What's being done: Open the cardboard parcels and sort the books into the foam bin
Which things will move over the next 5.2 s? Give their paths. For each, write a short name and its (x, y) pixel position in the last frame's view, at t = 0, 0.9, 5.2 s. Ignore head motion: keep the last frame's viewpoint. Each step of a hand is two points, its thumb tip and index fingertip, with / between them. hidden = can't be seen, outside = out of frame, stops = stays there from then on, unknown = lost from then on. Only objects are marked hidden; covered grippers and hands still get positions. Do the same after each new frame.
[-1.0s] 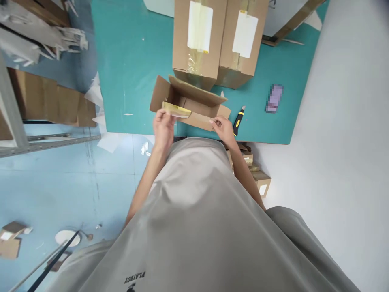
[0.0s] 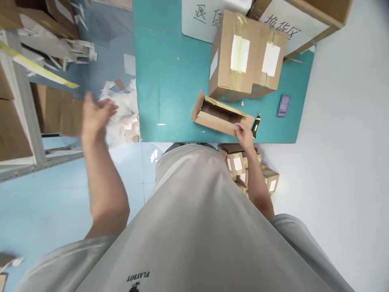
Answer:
small cardboard box: (222, 116) (216, 115) (199, 109)
left hand: (117, 100)/(99, 89) (196, 116)/(202, 115) (209, 129)/(208, 115)
right hand: (235, 127)/(233, 126) (204, 113)/(201, 109) unknown

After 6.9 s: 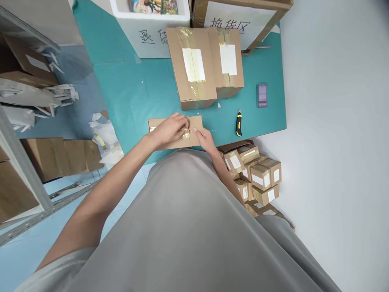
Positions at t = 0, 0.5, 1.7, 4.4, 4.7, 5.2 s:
left hand: (187, 130)/(187, 131) (176, 136)/(173, 138) (182, 135)/(185, 136) (144, 144)/(144, 131) (157, 140)/(152, 130) (165, 143)/(164, 143)
right hand: (193, 128)/(190, 131) (201, 127)/(195, 133) (178, 120)/(185, 131) (198, 125)/(200, 130) (203, 131)/(205, 132) (200, 132)/(202, 135)

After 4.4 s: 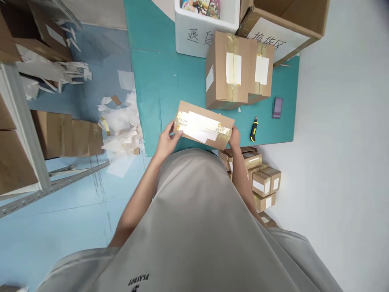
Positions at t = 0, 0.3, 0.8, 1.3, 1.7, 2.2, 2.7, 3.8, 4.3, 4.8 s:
small cardboard box: (204, 126) (212, 125) (213, 125) (213, 125) (212, 130) (214, 130) (213, 130) (214, 130) (214, 130) (210, 127)
left hand: (184, 132)/(180, 121) (194, 132)/(189, 121) (202, 135)/(197, 135) (195, 137)/(192, 132) (196, 135)/(190, 133) (194, 133)/(193, 133) (193, 132)/(193, 132) (194, 137)/(195, 134) (193, 137)/(193, 133) (192, 134)/(193, 130)
right hand: (227, 124)/(226, 129) (233, 130)/(231, 132) (231, 130)/(229, 134) (225, 131)/(232, 114) (226, 135)/(228, 123) (226, 132)/(228, 124) (226, 130)/(228, 122) (227, 131)/(228, 124) (225, 130)/(225, 125) (202, 132)/(206, 126)

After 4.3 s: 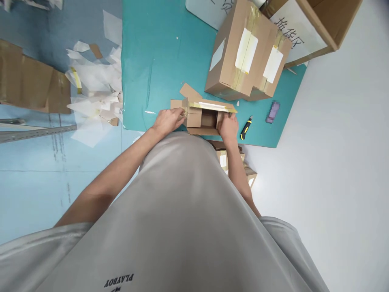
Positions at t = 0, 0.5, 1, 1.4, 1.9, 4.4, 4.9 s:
small cardboard box: (208, 117) (205, 113) (204, 116) (206, 116) (206, 117) hidden (204, 123)
clear crinkled tape strip: hidden (182, 107) (182, 106) (185, 105) (183, 104) (163, 118) (105, 80)
left hand: (183, 118)/(184, 115) (183, 115)/(186, 111) (180, 113)/(182, 111) (187, 110)/(190, 105) (183, 112)/(189, 112) (162, 116)/(158, 117) unknown
right hand: (219, 120)/(221, 115) (195, 115)/(200, 111) (196, 118)/(200, 113) (196, 119)/(204, 108) (196, 120)/(203, 109) unknown

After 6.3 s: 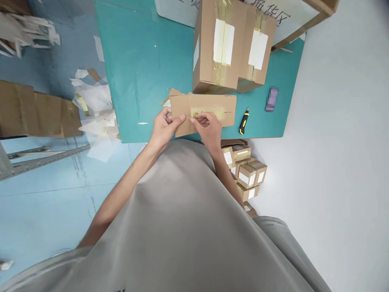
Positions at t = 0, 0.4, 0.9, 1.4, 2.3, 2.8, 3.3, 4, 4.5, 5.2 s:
small cardboard box: (202, 112) (210, 116) (209, 119) (205, 121) (198, 120) (53, 103) outside (137, 106) (166, 119) (172, 125)
short yellowish tape strip: (207, 113) (216, 120) (217, 122) (214, 122) hidden hidden (61, 97) hidden hidden hidden
left hand: (187, 116)/(179, 113) (201, 122)/(191, 120) (202, 126)/(192, 123) (198, 131)/(189, 126) (180, 127)/(173, 124) (31, 131)/(35, 127) outside (91, 109)/(94, 106) (134, 116)/(129, 113) (181, 122)/(177, 107)
right hand: (191, 117)/(193, 118) (202, 122)/(201, 126) (207, 128)/(208, 130) (210, 130)/(209, 134) unknown

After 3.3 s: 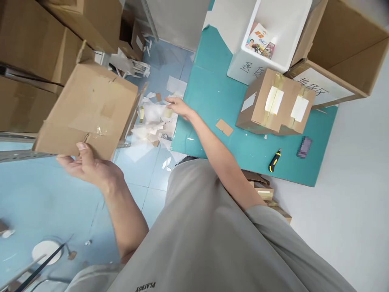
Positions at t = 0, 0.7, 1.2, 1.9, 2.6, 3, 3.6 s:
small cardboard box: (90, 109) (218, 129) (225, 141) (236, 147) (237, 139) (233, 140) (250, 144)
small yellowish tape scrap: hidden hidden hidden (248, 144) (253, 140) (255, 144) (263, 150)
left hand: (112, 134)/(104, 125) (198, 126)/(193, 124) (205, 134)/(198, 131) (246, 147)/(243, 136) (255, 146)/(254, 146) (257, 152)/(257, 151) (271, 162)/(271, 156)
right hand: (161, 89)/(162, 100) (255, 145)/(244, 142) (249, 164)/(243, 155) (255, 148)/(244, 146) (250, 146)/(250, 136) (258, 146)/(251, 138) (263, 159)/(259, 153)

